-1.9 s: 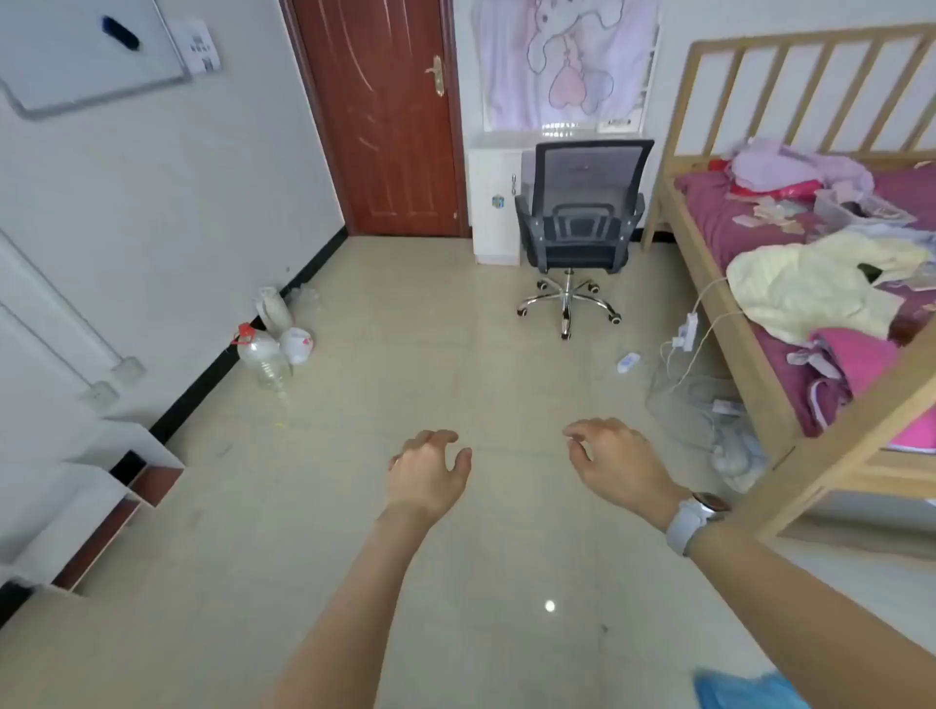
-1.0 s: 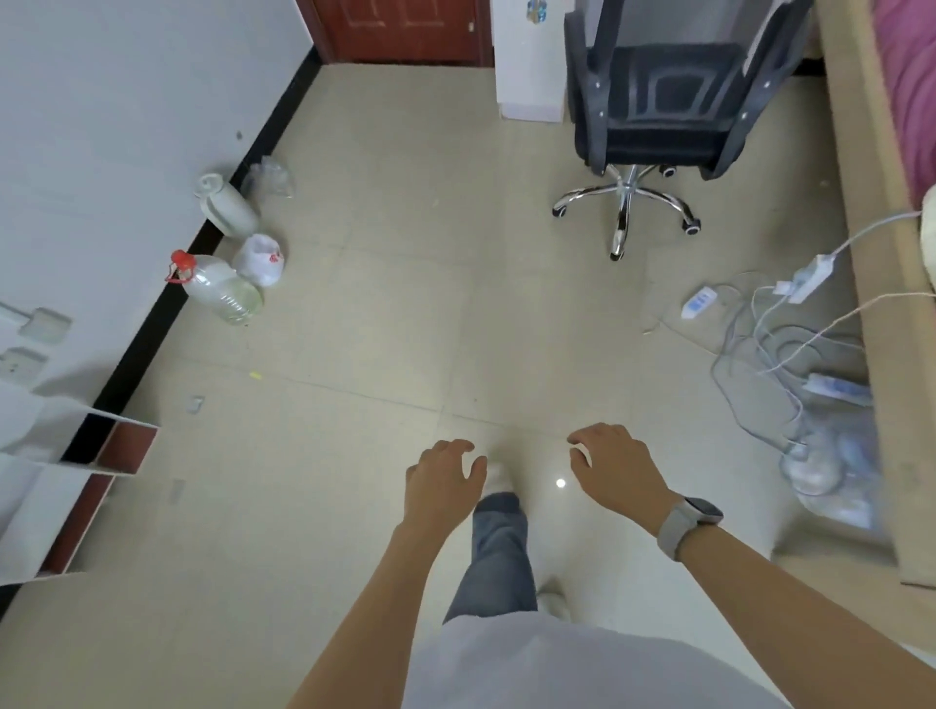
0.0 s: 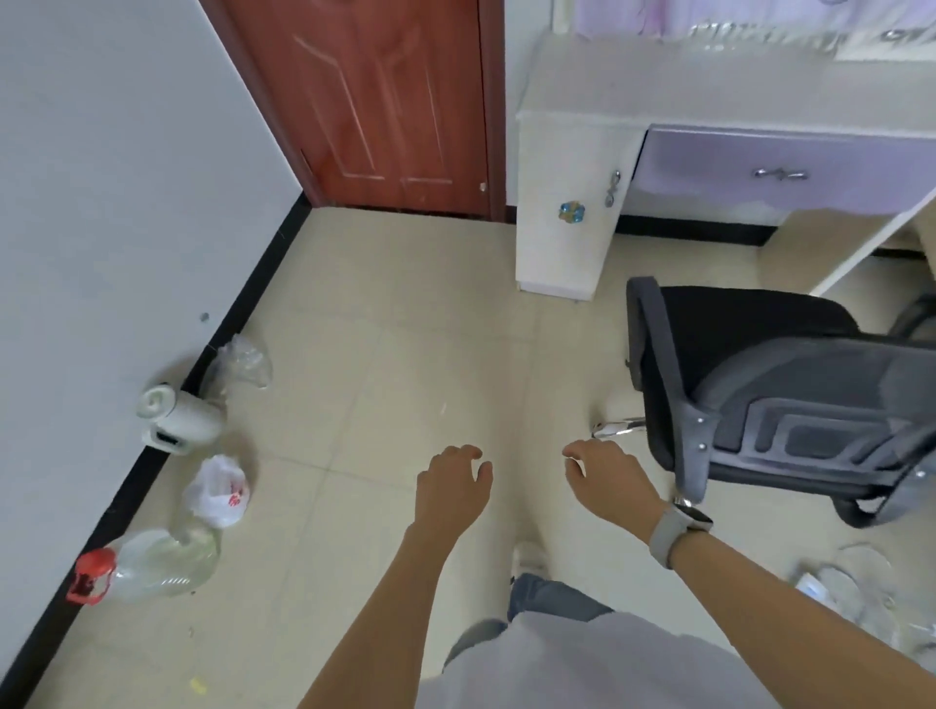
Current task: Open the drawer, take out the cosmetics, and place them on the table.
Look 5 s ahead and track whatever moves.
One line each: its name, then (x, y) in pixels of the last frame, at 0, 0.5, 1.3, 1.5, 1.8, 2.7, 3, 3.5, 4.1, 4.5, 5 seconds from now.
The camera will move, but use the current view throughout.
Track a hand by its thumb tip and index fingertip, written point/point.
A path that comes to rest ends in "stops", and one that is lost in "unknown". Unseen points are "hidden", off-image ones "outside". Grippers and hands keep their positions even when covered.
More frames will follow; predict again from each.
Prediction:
lilac-fronted desk drawer: (782, 172) (782, 172) (782, 172) (782, 172) (792, 176) (793, 170) (800, 153) (802, 154) (786, 177) (779, 186) (779, 186)
black square compact: hidden hidden hidden hidden hidden hidden hidden (769, 120) (769, 120) (763, 137) (758, 156)
beige foundation bottle with black cap: hidden hidden hidden hidden hidden (808, 165) (808, 165) (808, 165) (808, 165) (808, 165) (795, 202)
left hand: (484, 459)/(478, 449) (470, 237)/(467, 240) (671, 113)/(675, 117) (706, 121)/(722, 115) (727, 127)/(742, 122) (738, 160)/(745, 155) (738, 161)/(742, 155) (738, 164)/(747, 155) (732, 190)/(737, 181) (744, 178)/(754, 176) (729, 198)/(746, 181)
right hand: (570, 455)/(562, 447) (539, 246)/(536, 250) (704, 157)/(695, 169) (744, 161)/(742, 169) (768, 172)/(771, 188) (772, 190)/(766, 195) (801, 170)/(816, 156) (805, 162)/(792, 168) (800, 190)/(784, 196) (807, 180)/(803, 182) (821, 201)/(816, 203)

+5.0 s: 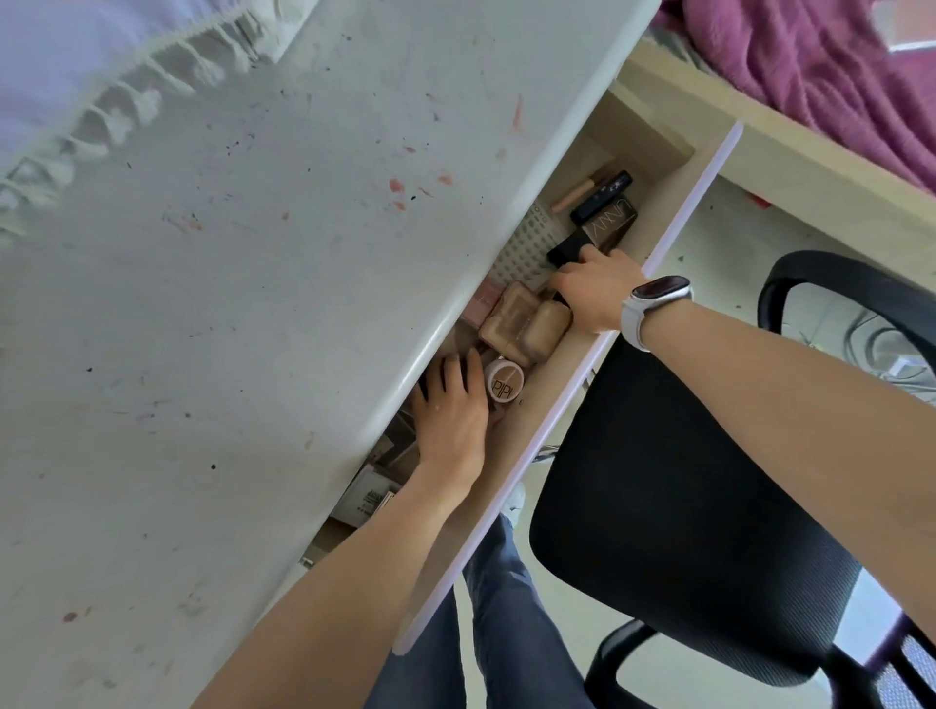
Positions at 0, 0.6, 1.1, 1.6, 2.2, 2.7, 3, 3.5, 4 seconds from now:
black square compact: (450, 365) (484, 400) (197, 360) (86, 375) (84, 389) stops
beige foundation bottle with black cap: (547, 325) (548, 321) (356, 264) (168, 178) (197, 173) stops
silver square compact: (372, 527) (372, 527) (372, 527) (372, 527) (372, 527) (397, 527) (396, 531) (365, 567) (58, 611)
white compact with barcode label: (364, 497) (364, 497) (364, 497) (364, 497) (364, 497) (364, 497) (375, 493) (385, 513) (211, 515)
left hand: (485, 420)/(462, 368) (503, 422)/(460, 353) (245, 375)/(181, 319) (138, 392)/(86, 346) (225, 446)/(218, 408) (378, 538)/(374, 491) (381, 550)/(380, 514) (360, 575)/(357, 551) (62, 601)/(10, 573)
right hand: (576, 297)/(558, 288) (561, 302)/(561, 289) (405, 238)/(415, 239) (207, 183)/(217, 184) (349, 284)/(333, 276) (434, 458)/(410, 449) (403, 474)/(387, 468) (390, 494)/(392, 481) (263, 456)/(244, 431)

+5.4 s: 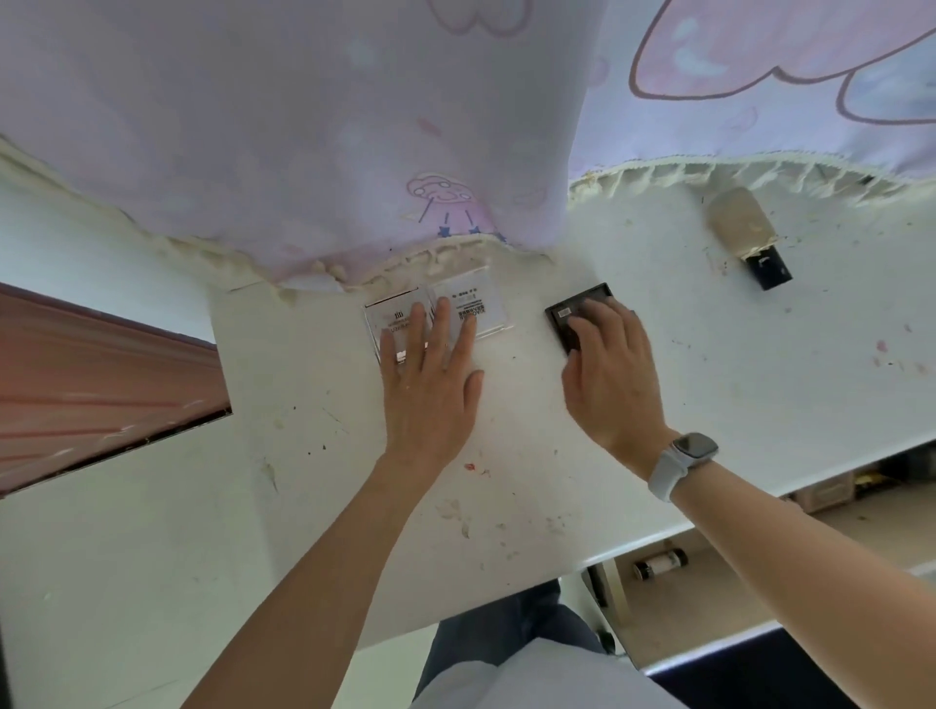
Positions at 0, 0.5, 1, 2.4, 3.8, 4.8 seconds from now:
black square compact: (582, 316) (522, 291) stops
silver square compact: (399, 322) (382, 310) stops
dark grey rectangular palette: hidden hidden hidden (661, 527) (607, 279) (578, 278)
mauve blush in clear square case: hidden hidden hidden (723, 490) (660, 273) (638, 257)
left hand: (472, 370)/(463, 316) (452, 362)/(444, 309) (680, 588)/(687, 561) (653, 547)/(667, 509) (622, 312)/(621, 267) (808, 560)/(813, 536)
right hand: (580, 358)/(577, 330) (518, 341)/(520, 286) (766, 559)/(751, 536) (743, 512)/(750, 485) (695, 280)/(694, 257) (912, 547)/(890, 523)

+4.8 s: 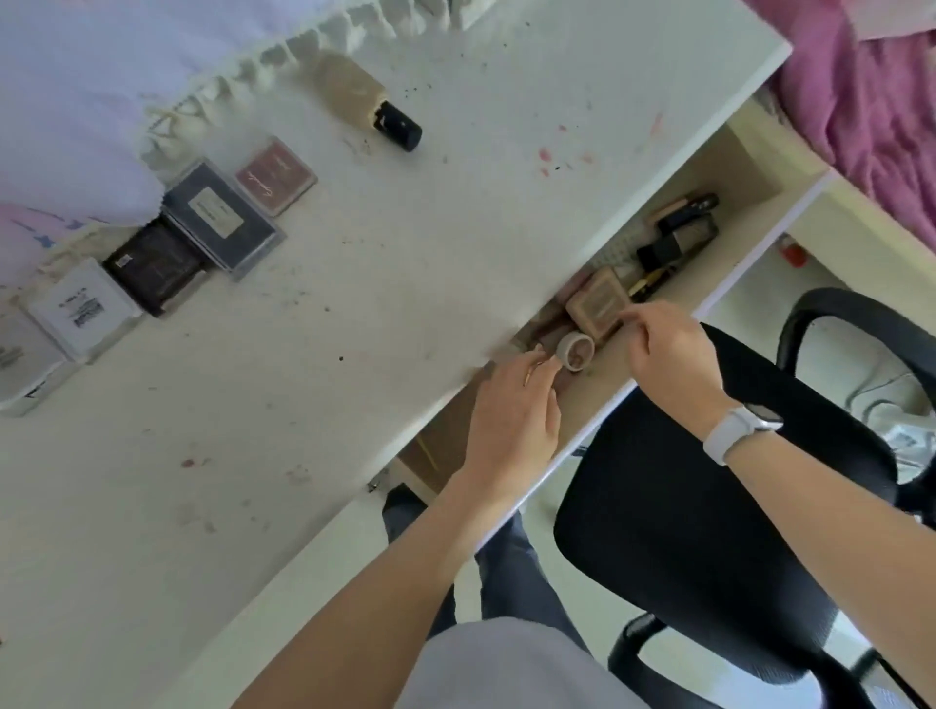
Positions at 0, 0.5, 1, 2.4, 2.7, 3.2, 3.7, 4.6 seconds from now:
tan square powder compact: (598, 303) (593, 305) (673, 255) (420, 264) (368, 211) (361, 177) (348, 179) (350, 180)
small pink blush compact: (573, 285) (573, 285) (578, 276) (313, 314) (301, 300) (333, 273) (309, 237) (307, 239)
left hand: (544, 385)/(551, 361) (557, 367)/(555, 337) (578, 317)/(589, 266) (328, 344)/(311, 322) (309, 344)/(288, 303) (326, 315)/(313, 271) (308, 282)/(297, 251) (524, 402)/(521, 389)
right hand: (640, 326)/(625, 313) (609, 301)/(616, 269) (689, 245)/(695, 244) (451, 247)/(458, 230) (391, 210)/(406, 193) (385, 172)/(408, 154) (393, 216)/(372, 183) (617, 353)/(601, 343)

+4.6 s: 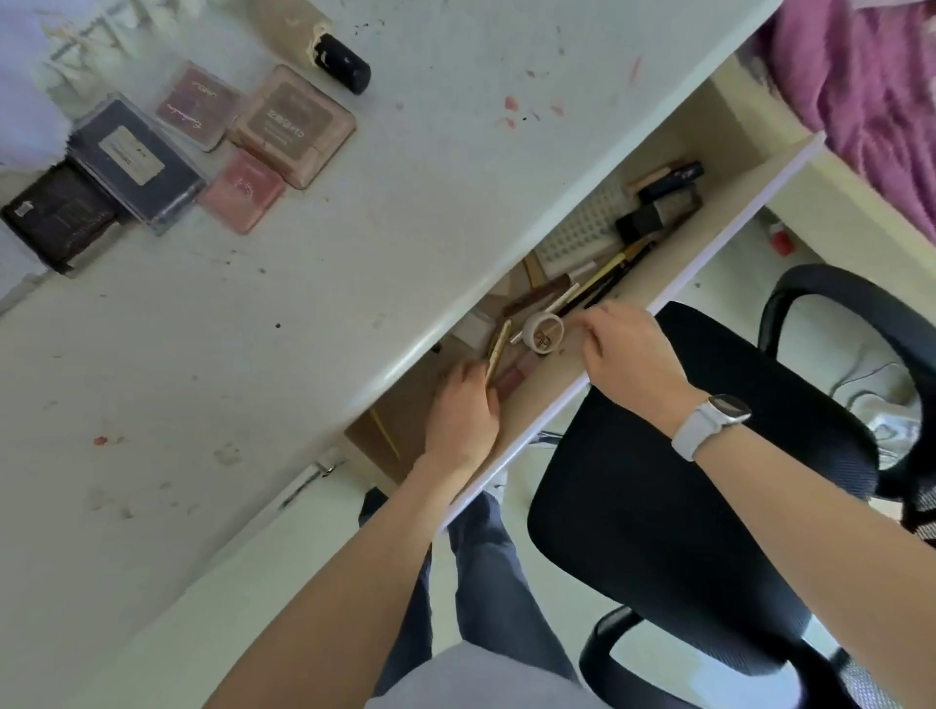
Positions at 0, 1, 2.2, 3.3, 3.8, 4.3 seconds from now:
gold cosmetic tube: (497, 351) (473, 408) (461, 361) (24, 435) (41, 451) (42, 460)
small pale bottle with black cap: hidden (461, 428) (478, 405) outside outside hidden
white and black makeup pencils: (563, 297) (552, 324) (540, 313) (94, 368) (93, 425) (78, 415)
left hand: (489, 380)/(488, 367) (461, 425)/(458, 430) (488, 379)/(485, 380) (40, 421)/outside (59, 455)/(9, 416) (115, 418)/(85, 375)
right hand: (589, 326)/(572, 317) (571, 304)/(555, 303) (577, 300)/(556, 297) (100, 395)/(87, 341) (123, 461)/(101, 420) (261, 431)/(236, 396)

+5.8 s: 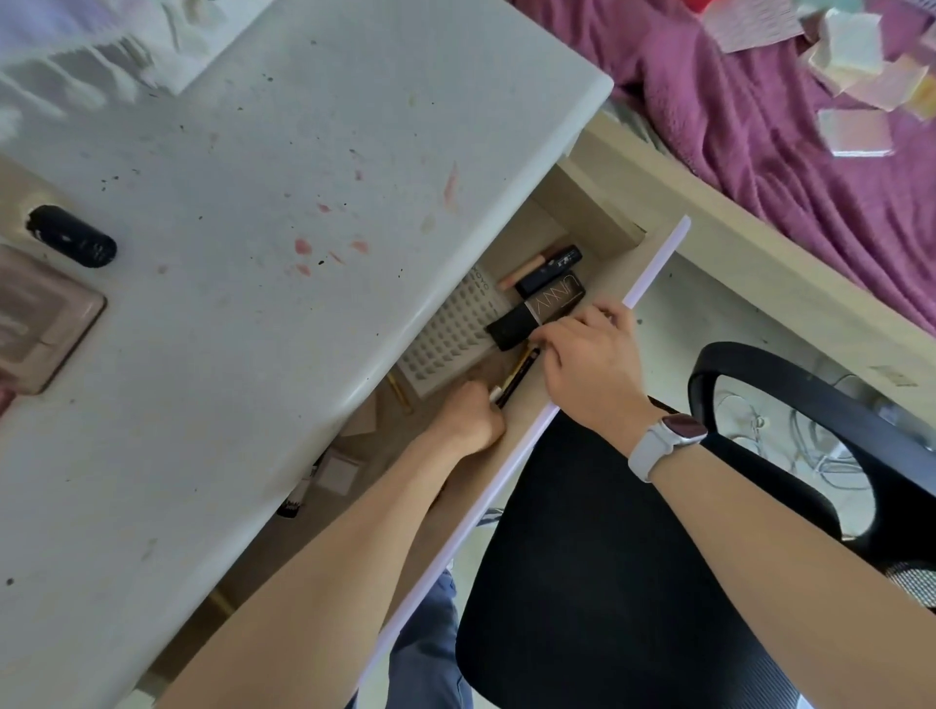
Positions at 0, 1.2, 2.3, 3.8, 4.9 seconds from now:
bunch of makeup brushes and brown lip gloss: (512, 380) (464, 384) (19, 644) outside outside
navy tube and peach stick: (544, 270) (524, 276) (244, 494) outside outside
left hand: (488, 400)/(487, 391) (456, 408)/(451, 422) (39, 601)/(43, 607) outside outside
right hand: (555, 335)/(538, 339) (535, 279)/(531, 244) (211, 507)/(203, 486) outside outside

